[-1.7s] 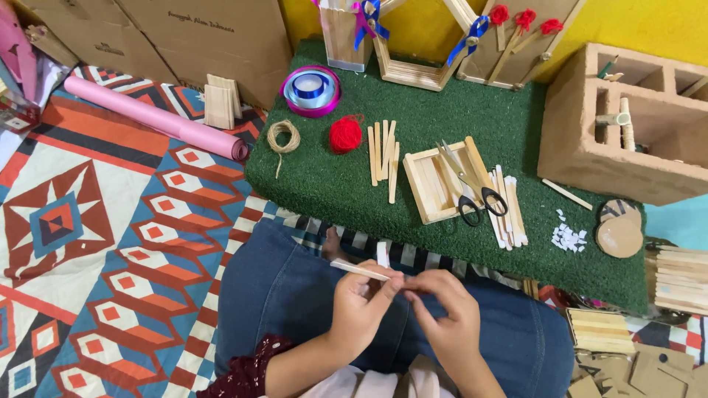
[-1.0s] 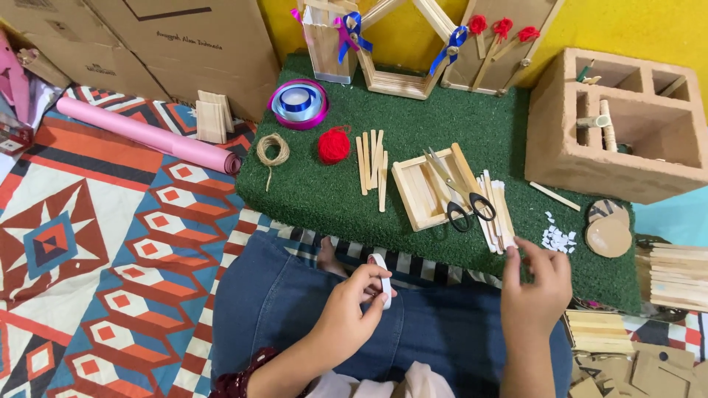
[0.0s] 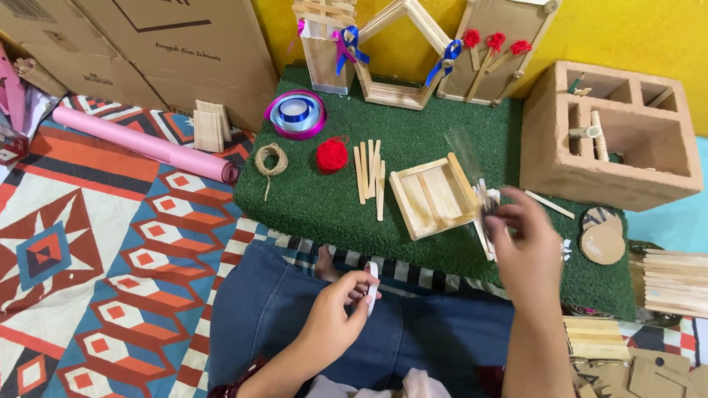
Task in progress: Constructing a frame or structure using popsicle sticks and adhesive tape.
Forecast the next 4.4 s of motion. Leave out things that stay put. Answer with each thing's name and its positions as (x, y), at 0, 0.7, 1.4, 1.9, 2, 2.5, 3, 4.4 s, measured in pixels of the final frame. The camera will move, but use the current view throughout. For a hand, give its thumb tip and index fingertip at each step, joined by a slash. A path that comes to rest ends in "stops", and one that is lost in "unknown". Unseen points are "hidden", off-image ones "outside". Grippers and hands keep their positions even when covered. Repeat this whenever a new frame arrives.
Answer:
white tape roll: (372, 287) (364, 305) (363, 316) (360, 324) (360, 328) (359, 309) (366, 303) (347, 281)
black-handled scissors: (479, 186) (411, 312) (405, 319) (405, 323) (408, 322) (442, 194) (431, 200) (431, 200)
left hand: (368, 303)/(377, 285) (372, 305)/(376, 285) (372, 318)/(381, 303) (369, 329)/(377, 315) (371, 334)/(380, 316) (364, 316)/(369, 281) (370, 313)/(373, 269) (353, 275)/(356, 248)
right hand: (489, 226)/(502, 193) (400, 360)/(416, 316) (405, 367)/(413, 321) (435, 348)/(417, 321) (428, 353)/(414, 314) (459, 220)/(468, 204) (431, 235)/(429, 222) (377, 284)/(371, 260)

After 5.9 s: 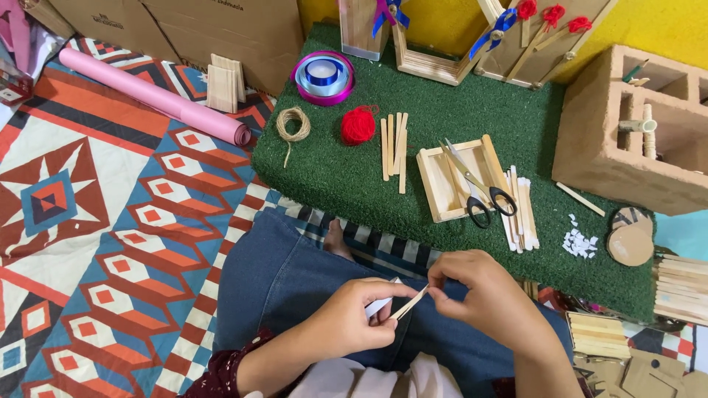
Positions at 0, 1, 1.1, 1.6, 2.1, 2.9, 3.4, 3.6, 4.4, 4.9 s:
white tape roll: (382, 300) (380, 296) (382, 297) (377, 276) (375, 256) (385, 267) (385, 262) (390, 258) (401, 276) (399, 279)
black-handled scissors: (475, 185) (475, 185) (475, 185) (475, 185) (475, 185) (477, 180) (544, 192) (473, 268) (439, 294) (438, 295)
wooden popsicle stick: (405, 307) (403, 305) (401, 312) (392, 288) (447, 220) (450, 200) stops
left hand: (389, 326)/(416, 301) (389, 322)/(413, 300) (394, 324)/(411, 305) (395, 290)/(398, 286) (376, 271)/(381, 234) (379, 282)/(392, 275) (382, 280)/(391, 251) (387, 274)/(393, 266) (399, 287)/(413, 271) (399, 293)/(410, 280)
right hand: (435, 299)/(436, 287) (425, 288)/(459, 270) (430, 290)/(436, 263) (411, 292)/(415, 270) (445, 259)/(449, 242) (487, 209)/(501, 185) (514, 238)/(517, 204) (469, 301)/(466, 252) (454, 330)/(450, 291) (450, 325)/(450, 294)

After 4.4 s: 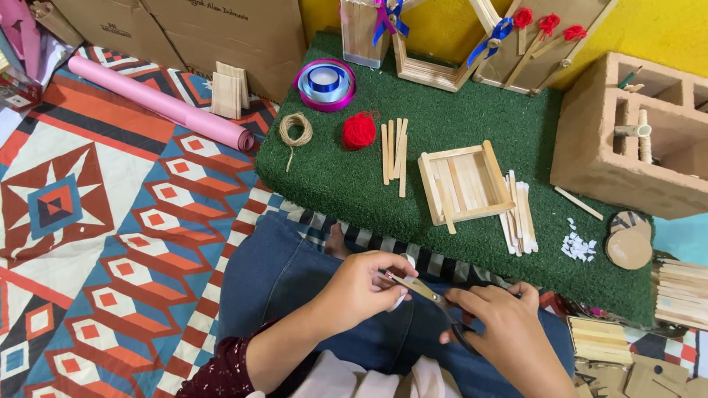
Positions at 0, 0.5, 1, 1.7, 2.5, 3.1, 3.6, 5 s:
white tape roll: (400, 282) (398, 285) (394, 287) (387, 286) (402, 301) (395, 303) (392, 277) (388, 271)
black-handled scissors: (438, 301) (437, 302) (464, 288) (486, 191) stops
wooden popsicle stick: (446, 207) (446, 207) (446, 207) (446, 207) (446, 207) (462, 211) (388, 264) (388, 278)
left hand: (399, 293)/(412, 278) (398, 299)/(409, 287) (388, 305)/(393, 288) (382, 301)/(390, 274) (399, 310)/(408, 263) (402, 296)/(414, 267) (397, 274)/(404, 266) (402, 289)/(405, 278)
right hand: (453, 338)/(449, 298) (449, 333)/(450, 301) (464, 325)/(479, 279) (488, 226)/(511, 205) (410, 277)/(416, 274) (477, 242)/(478, 239) (428, 311)/(438, 302) (433, 296)/(439, 285)

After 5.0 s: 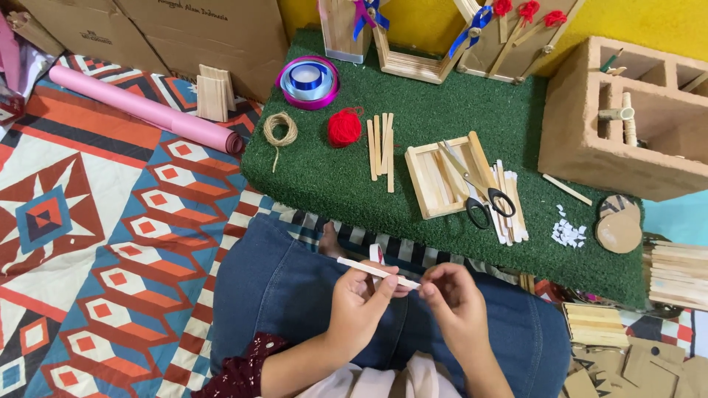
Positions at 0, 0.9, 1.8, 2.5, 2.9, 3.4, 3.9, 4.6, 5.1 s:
white tape roll: (377, 265) (388, 275) (392, 267) (391, 286) (380, 271) (376, 282) (382, 296) (380, 301) (377, 286)
black-handled scissors: (473, 185) (473, 185) (473, 185) (473, 184) (475, 179) (435, 286) (425, 296) (423, 303) (419, 301)
wooden popsicle stick: (378, 273) (522, 211) hidden hidden hidden hidden hidden hidden hidden
left hand: (392, 283)/(395, 272) (395, 296)/(398, 283) (401, 309)/(414, 266) (395, 290)/(400, 280) (381, 278)/(389, 258) (378, 280)/(387, 259) (385, 299)/(399, 280) (387, 305)/(401, 289) (380, 312)/(398, 296)
right hand: (425, 289)/(430, 277) (526, 247)/(543, 237) (408, 302)/(414, 292) (482, 223)/(488, 205) (494, 206)/(501, 174) (426, 334)/(437, 281) (430, 343)/(434, 298) (431, 352)/(432, 304) (440, 328)/(430, 308)

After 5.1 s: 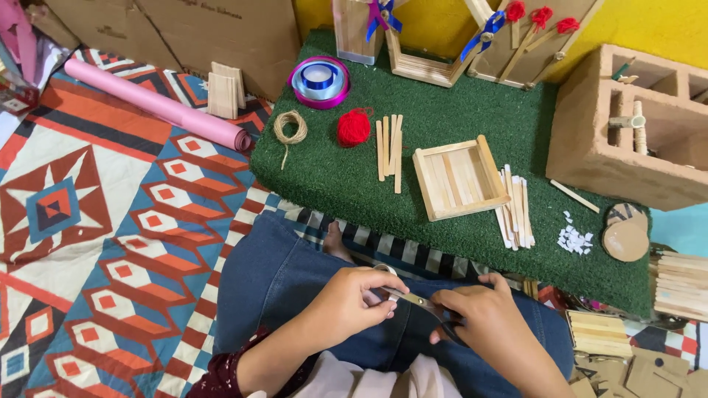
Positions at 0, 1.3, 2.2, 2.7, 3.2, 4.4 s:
white tape roll: (385, 287) (380, 274) (347, 266) (361, 272) (356, 266) (378, 320)
black-handled scissors: (426, 304) (468, 182) stops
wooden popsicle stick: (398, 163) (398, 163) (398, 163) (401, 161) (402, 204) (398, 319)
left hand: (387, 313)/(405, 298) (381, 283)/(386, 242) (354, 258)/(352, 219) (369, 270)/(380, 242) (363, 256)/(367, 228) (388, 331)/(411, 329)
right hand: (445, 331)/(436, 311) (389, 250)/(391, 241) (395, 199)/(397, 180) (406, 203)/(407, 181) (426, 255)/(425, 222) (429, 314)/(424, 308)

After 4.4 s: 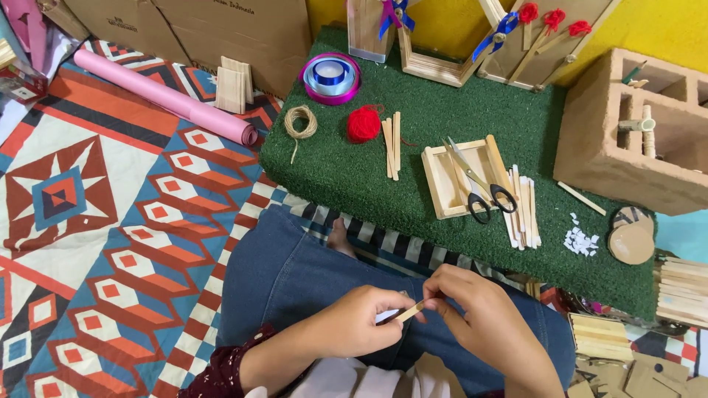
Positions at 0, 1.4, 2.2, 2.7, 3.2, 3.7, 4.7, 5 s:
white tape roll: (385, 315) (373, 266) (340, 250) (370, 259) (370, 261) (385, 286) stops
black-handled scissors: (476, 181) (476, 181) (476, 181) (480, 180) (528, 169) (427, 302) (424, 307) (422, 309)
wooden popsicle stick: (405, 315) (394, 279) (459, 195) (450, 200) stops
left hand: (396, 326)/(418, 325) (396, 290)/(412, 256) (368, 272)/(373, 267) (375, 276)/(381, 256) (372, 275)/(378, 252) (388, 288)/(400, 265) (392, 310)/(407, 291) (387, 310)/(404, 293)
right hand: (436, 310)/(432, 305) (393, 320)/(394, 292) (466, 225)/(463, 221) (483, 209)/(498, 189) (524, 213)/(535, 172) (419, 353)/(433, 301) (452, 342)/(433, 311) (456, 342)/(435, 311)

